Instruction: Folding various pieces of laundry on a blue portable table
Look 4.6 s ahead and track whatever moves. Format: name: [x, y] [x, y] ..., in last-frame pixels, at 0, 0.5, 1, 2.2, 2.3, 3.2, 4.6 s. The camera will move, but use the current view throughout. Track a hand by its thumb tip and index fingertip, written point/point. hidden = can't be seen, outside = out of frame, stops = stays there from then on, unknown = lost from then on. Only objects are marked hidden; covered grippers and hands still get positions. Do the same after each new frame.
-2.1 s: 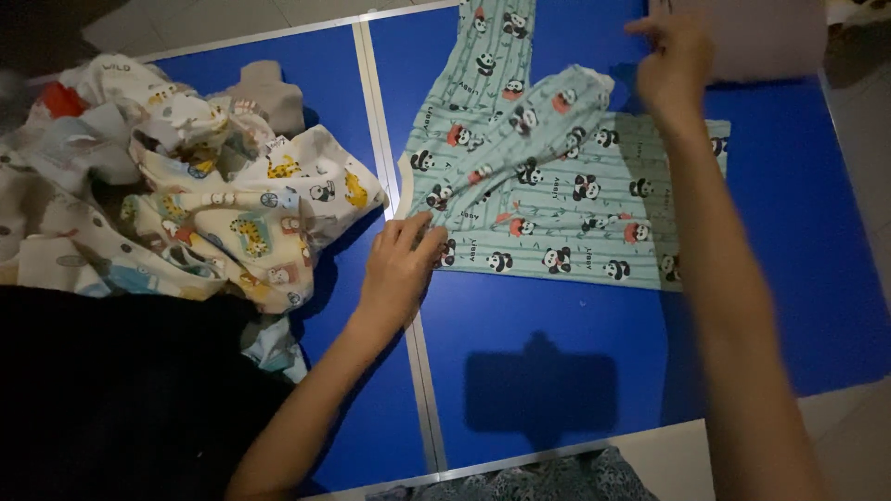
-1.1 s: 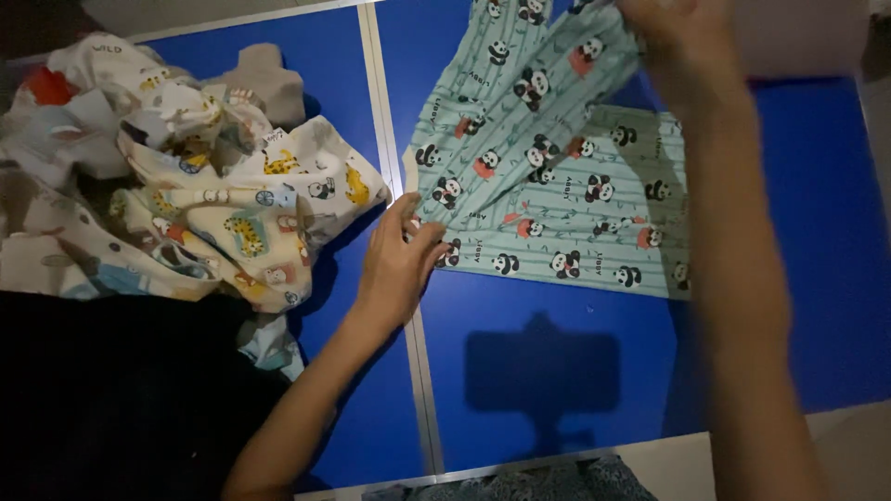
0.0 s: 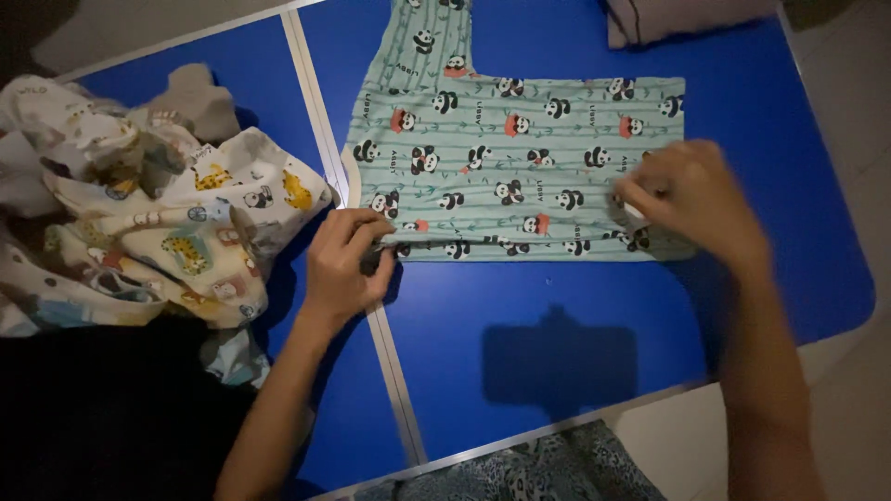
mint green panda-print shirt: [512, 167] [498, 175] [501, 165] [514, 230] [514, 232] [516, 235] [516, 269]
left hand: [387, 248]/[388, 229] [371, 237]/[372, 227] [379, 231]/[359, 217] [451, 313]/[449, 258] [475, 319]/[481, 250] [387, 176]/[351, 116] [491, 323]/[489, 249]
right hand: [621, 196]/[625, 192] [471, 146]/[491, 154] [538, 162]/[546, 149] [512, 338]/[485, 276] [500, 335]/[471, 278] [622, 181]/[599, 135] [569, 275]/[592, 216]

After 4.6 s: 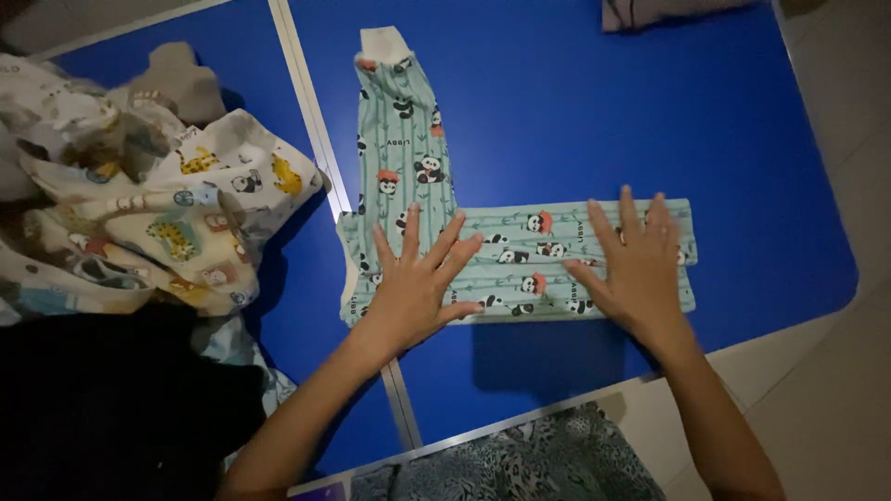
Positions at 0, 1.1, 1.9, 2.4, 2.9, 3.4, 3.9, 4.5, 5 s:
left hand: [483, 312]/[481, 237] [356, 214]/[329, 195] [341, 194]/[311, 174] [443, 303]/[454, 294] [427, 281]/[419, 252] [389, 218]/[379, 194] [474, 274]/[458, 209] [474, 276]/[458, 207] [359, 232]/[373, 193]
right hand: [561, 264]/[586, 204] [441, 246]/[430, 229] [574, 226]/[589, 180] [465, 440]/[437, 405] [590, 249]/[582, 219] [647, 216]/[663, 207] [634, 257]/[654, 244] [628, 263]/[643, 250] [669, 214]/[688, 221]

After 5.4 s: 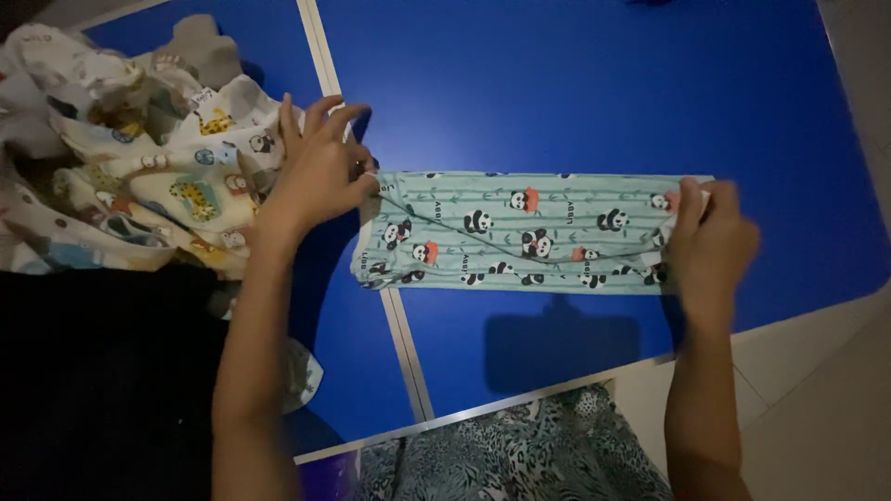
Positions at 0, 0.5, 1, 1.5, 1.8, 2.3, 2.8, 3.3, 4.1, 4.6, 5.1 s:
mint green panda-print shirt: [536, 232] [532, 229] [533, 229] [529, 234] [480, 229] [460, 225] [457, 218] [476, 211] [454, 156] [445, 153] [442, 156]
left hand: [372, 184]/[367, 178] [485, 196]/[473, 129] [492, 256]/[453, 167] [508, 263]/[476, 179] [503, 239]/[502, 194] [492, 228]/[449, 173] [506, 255]/[494, 185] [444, 299]/[468, 254] [404, 178]/[408, 197] [457, 151]/[429, 106] [447, 156]/[384, 114]
right hand: [688, 185]/[691, 203] [579, 213]/[590, 177] [585, 219]/[632, 166] [637, 235]/[677, 217] [548, 266]/[582, 191] [493, 269]/[492, 183] [517, 273]/[517, 201] [554, 242]/[504, 208] [501, 150]/[514, 167] [462, 156]/[453, 105] [466, 149]/[466, 103]

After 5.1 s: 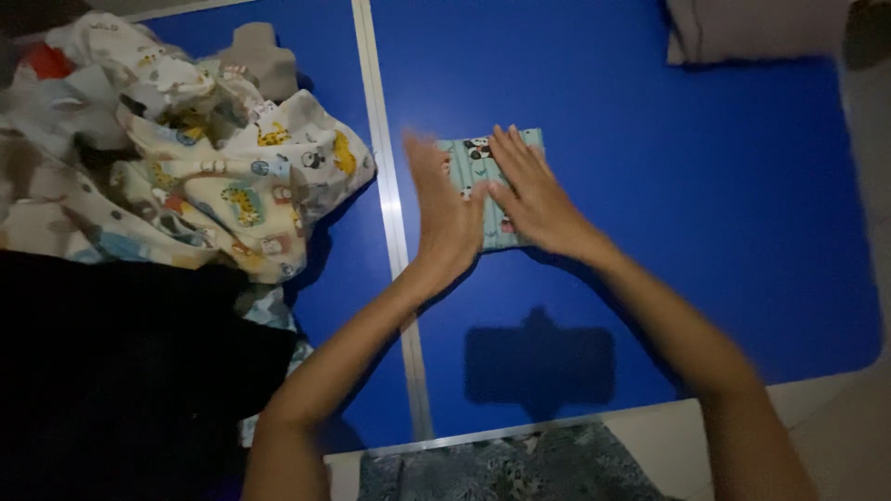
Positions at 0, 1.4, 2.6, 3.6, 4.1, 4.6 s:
mint green panda-print shirt: [487, 188] [757, 108] [799, 103] stops
yellow animal-print shirt with orange trim: [227, 202] [227, 202] [267, 221] [535, 191] [538, 217] [544, 270]
left hand: [481, 184]/[425, 138] [689, 111]/[659, 99] [401, 258]/[396, 243] [374, 170]/[384, 145] [559, 278]/[577, 254] [447, 225]/[448, 212]
right hand: [500, 178]/[503, 135] [805, 95]/[813, 92] [378, 204]/[356, 204] [652, 152]/[655, 150] [596, 215]/[597, 156] [642, 189]/[640, 152]

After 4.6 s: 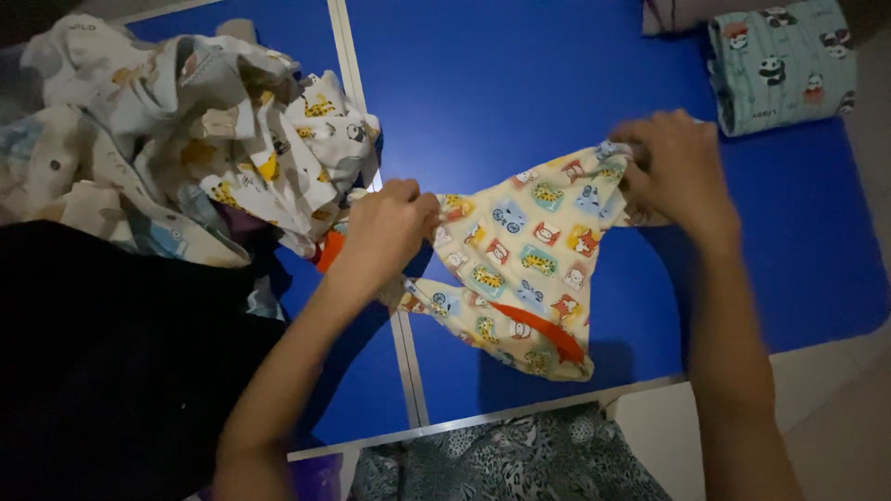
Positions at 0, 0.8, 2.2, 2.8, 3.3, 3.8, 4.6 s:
yellow animal-print shirt with orange trim: [526, 250] [586, 139] [521, 180] [533, 201] [533, 209] [529, 200] [532, 184]
left hand: [432, 213]/[432, 200] outside [413, 217]/[391, 221] [507, 243]/[484, 166] [498, 251]/[473, 167] [443, 176]/[437, 136] [438, 266]/[385, 231]
right hand: [625, 170]/[622, 134] [748, 133]/[757, 109] [691, 155]/[695, 143] [639, 149]/[626, 127] [668, 185]/[636, 150] [676, 149]/[685, 123] [566, 267]/[575, 244]

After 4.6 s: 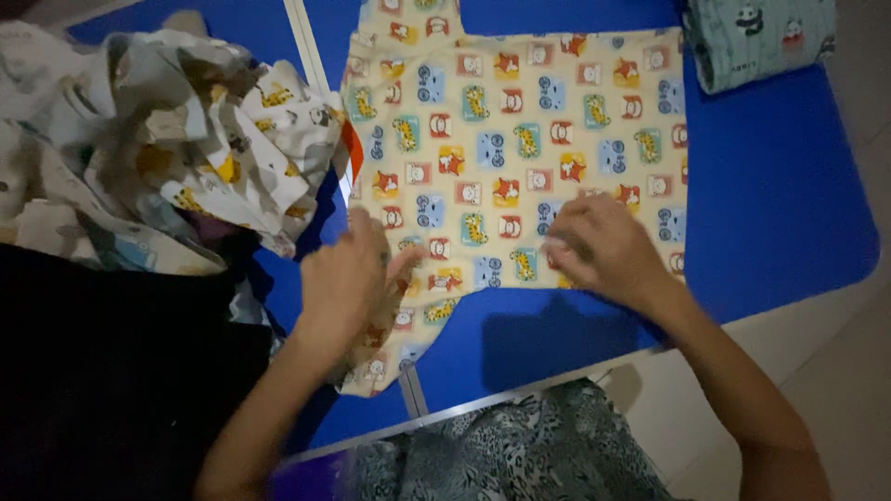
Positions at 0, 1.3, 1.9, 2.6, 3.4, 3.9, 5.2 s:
yellow animal-print shirt with orange trim: [512, 164] [524, 130] [539, 139] [527, 147] [507, 165] [502, 170] [507, 164]
left hand: [420, 255]/[363, 223] [394, 176]/[367, 139] [391, 148]/[354, 121] [383, 217]/[354, 181] [383, 224]/[354, 206] [383, 233]/[354, 211] [362, 243]/[358, 224]
right hand: [552, 248]/[559, 224] [678, 170]/[673, 178] [699, 154]/[699, 172] [703, 151]/[695, 179] [485, 156]/[492, 134] [432, 61]/[436, 65] [659, 189]/[641, 195]

